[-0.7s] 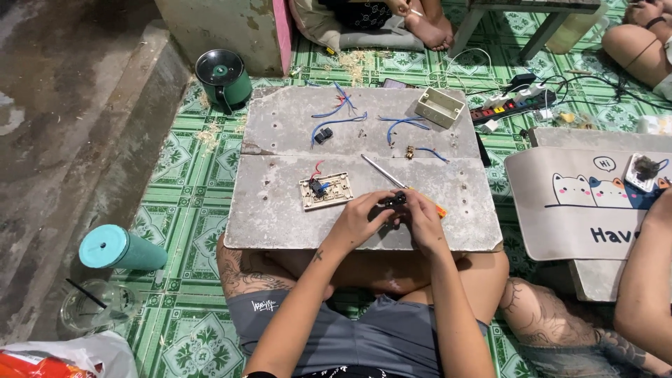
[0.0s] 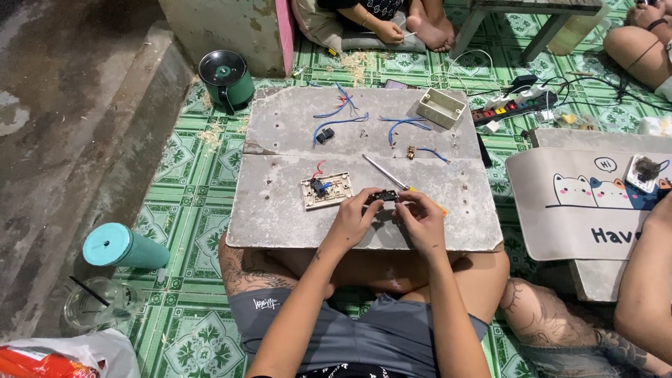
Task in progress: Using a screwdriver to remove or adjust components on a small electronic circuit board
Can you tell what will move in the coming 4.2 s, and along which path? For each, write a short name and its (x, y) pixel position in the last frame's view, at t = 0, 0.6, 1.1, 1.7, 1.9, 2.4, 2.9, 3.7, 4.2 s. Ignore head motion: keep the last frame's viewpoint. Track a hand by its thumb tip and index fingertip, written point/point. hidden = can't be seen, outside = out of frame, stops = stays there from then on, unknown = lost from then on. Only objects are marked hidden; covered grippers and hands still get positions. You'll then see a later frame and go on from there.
small black socket module: (383, 196) (381, 198) (382, 199) (381, 200) (385, 200) (387, 198) (385, 199) (372, 199) (363, 199)
screwdriver with orange and yellow handle: (404, 186) (404, 186) (404, 186) (404, 186) (404, 186) (404, 186) (404, 186) (409, 196) (413, 233)
right hand: (398, 204)/(400, 193) (390, 204)/(391, 200) (394, 204)/(395, 198) (391, 207)/(394, 201) (393, 205)/(397, 197) (396, 201)/(402, 194) (395, 202)/(398, 195) (421, 217)/(425, 205) (420, 251)/(421, 240)

